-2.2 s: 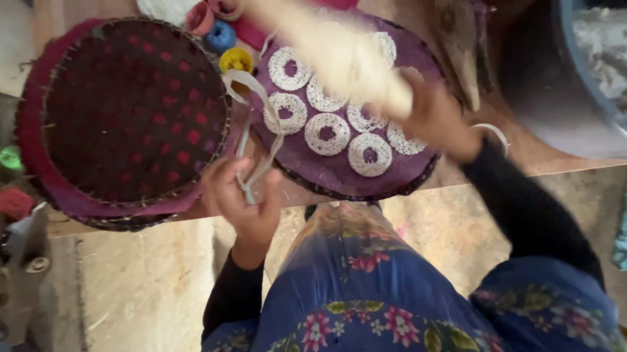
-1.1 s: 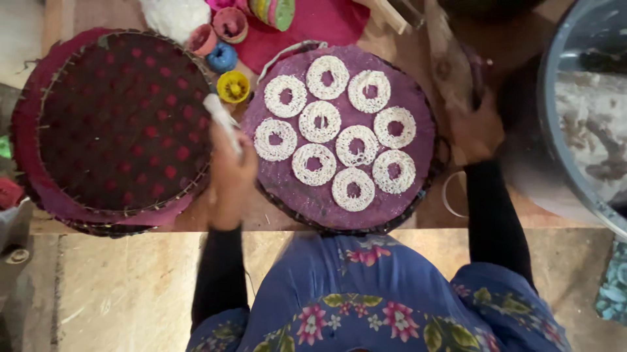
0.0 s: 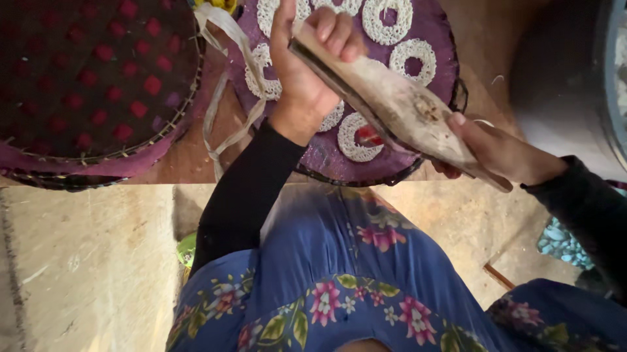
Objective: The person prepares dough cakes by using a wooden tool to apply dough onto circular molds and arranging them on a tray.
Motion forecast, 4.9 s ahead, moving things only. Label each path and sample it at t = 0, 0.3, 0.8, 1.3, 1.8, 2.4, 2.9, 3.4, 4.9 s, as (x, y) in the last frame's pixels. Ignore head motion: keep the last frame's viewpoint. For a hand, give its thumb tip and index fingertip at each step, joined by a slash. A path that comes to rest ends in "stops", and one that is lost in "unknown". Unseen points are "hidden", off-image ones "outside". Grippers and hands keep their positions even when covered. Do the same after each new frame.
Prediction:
wooden press handle with white plunger: (411, 110) (398, 114) (409, 120) (422, 116) (504, 100) hidden hidden outside outside
wooden press handle with barrel and red nozzle: (380, 127) (379, 133) (381, 132) (388, 125) (443, 92) (457, 168) (388, 159) (311, 214) (372, 73)
left hand: outside/(316, 41) (293, 22)/(313, 59) (288, 18)/(322, 48) (377, 128)/(382, 117) (380, 127)/(373, 106) (419, 106)/(414, 76) (376, 179)/(385, 153) (327, 128)/(326, 95) (308, 65)/(286, 26)
right hand: (457, 122)/(442, 156) (441, 120)/(439, 165) (452, 124)/(454, 166) (463, 136)/(456, 161) (520, 121)/(469, 121) outside outside outside unknown

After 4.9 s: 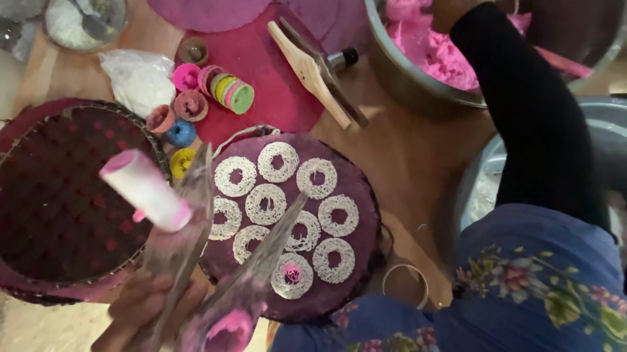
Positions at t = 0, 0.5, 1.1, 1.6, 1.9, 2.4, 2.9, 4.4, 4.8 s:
wooden press handle with white plunger: (178, 225) (168, 228) (178, 202) (162, 170) (141, 192) (153, 163) (151, 192) (251, 341) (420, 323)
wooden press handle with barrel and red nozzle: (233, 323) (229, 289) (244, 273) (232, 211) (236, 247) (230, 221) (223, 243) (123, 317) (269, 265)
thin spatula for pink dough: hidden hidden (401, 251) (373, 350) (332, 320) (348, 323) (312, 300) hidden hidden
left hand: (196, 301)/(164, 292) (187, 182)/(143, 168) (258, 228)/(225, 220) (242, 189)/(214, 188) (227, 202)/(190, 206) (229, 177)/(192, 175) (233, 200)/(201, 197) (152, 338)/(164, 322) (272, 245)/(275, 223)

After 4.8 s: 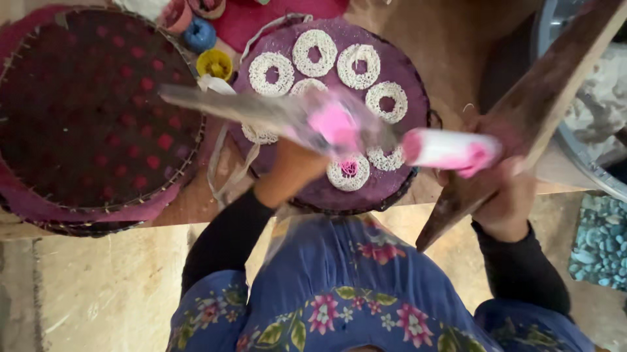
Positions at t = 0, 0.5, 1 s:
wooden press handle with white plunger: (514, 142) (471, 140) (426, 131)
wooden press handle with barrel and red nozzle: (328, 125) (359, 174) (374, 154)
left hand: (334, 99)/(332, 77) (385, 205)/(377, 170) (371, 188)/(375, 147)
right hand: (514, 164)/(479, 124) (432, 209)/(479, 125) (455, 187)/(414, 164)

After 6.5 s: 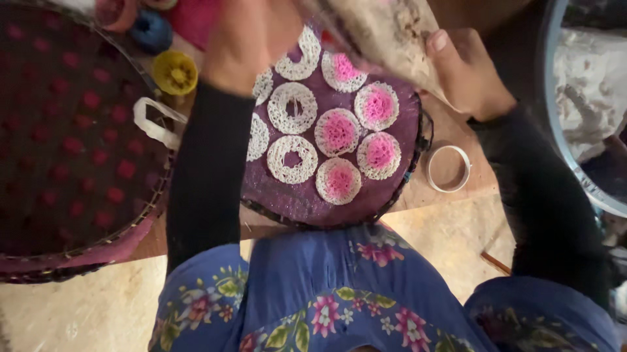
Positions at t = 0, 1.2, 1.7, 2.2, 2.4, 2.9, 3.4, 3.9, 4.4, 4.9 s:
wooden press handle with white plunger: (392, 34) outside outside outside outside outside outside outside outside outside
wooden press handle with barrel and red nozzle: (343, 41) (352, 170) (258, 223) (284, 147) (324, 50) (347, 36) (350, 64) (314, 43) (245, 32) (272, 58)
thin spatula for pink dough: hidden hidden outside outside outside (459, 82) (460, 104) (476, 88) (492, 113) (425, 82)
left hand: (325, 2)/(312, 5) (377, 198)/(385, 157) (289, 158)/(229, 150) (287, 63)/(196, 53) outside outside outside outside outside outside
right hand: (428, 35)/(422, 65) (623, 17)/outside outside outside outside (464, 131)/(488, 93) (498, 138)/(511, 85) (544, 135)/(568, 99) (529, 141)/(547, 112) (432, 125)/(433, 96)

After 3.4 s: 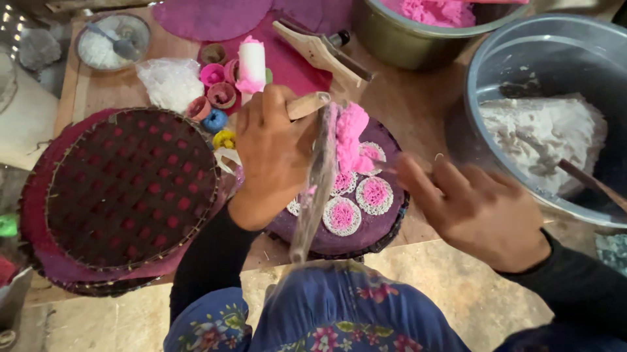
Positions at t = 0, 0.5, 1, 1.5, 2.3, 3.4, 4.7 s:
wooden press handle with white plunger: (257, 86) (243, 88) (203, 104) (227, 94) (268, 163) (440, 161) (338, 167)
wooden press handle with barrel and red nozzle: (323, 152) (304, 142) (265, 139) (281, 152) (167, 214) (327, 210) (310, 191)
thin spatula for pink dough: (384, 167) (389, 158) (411, 172) (382, 160) hidden hidden hidden
left hand: (324, 104)/(292, 96) (288, 105)/(269, 100) (250, 110)/(229, 114) (251, 112)/(234, 112) (161, 181)/(184, 163) (354, 224)/(350, 190) (202, 150)/(241, 150)
right hand: (419, 187)/(411, 155) (441, 182)/(445, 160) (443, 189)/(446, 169) (395, 188)/(392, 168) (459, 0)/(475, 4) (425, 228)/(449, 141) (392, 177)/(381, 186)

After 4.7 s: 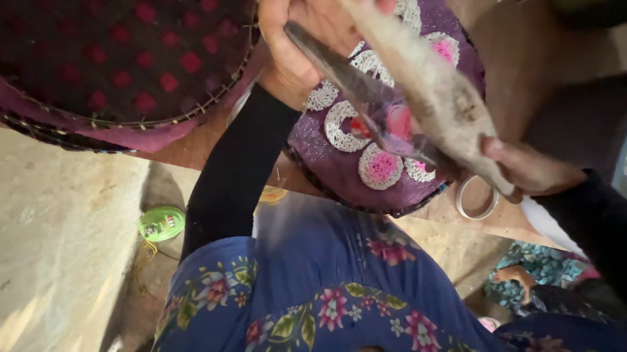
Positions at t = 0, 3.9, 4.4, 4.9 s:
wooden press handle with white plunger: (446, 103) (471, 28) (393, 39) (388, 44)
wooden press handle with barrel and red nozzle: (387, 117) (401, 39) (369, 75) (363, 75)
right hand: (489, 143)/(449, 140) (535, 45)/(458, 53) (452, 49)/(401, 57) (431, 46)/(418, 90)

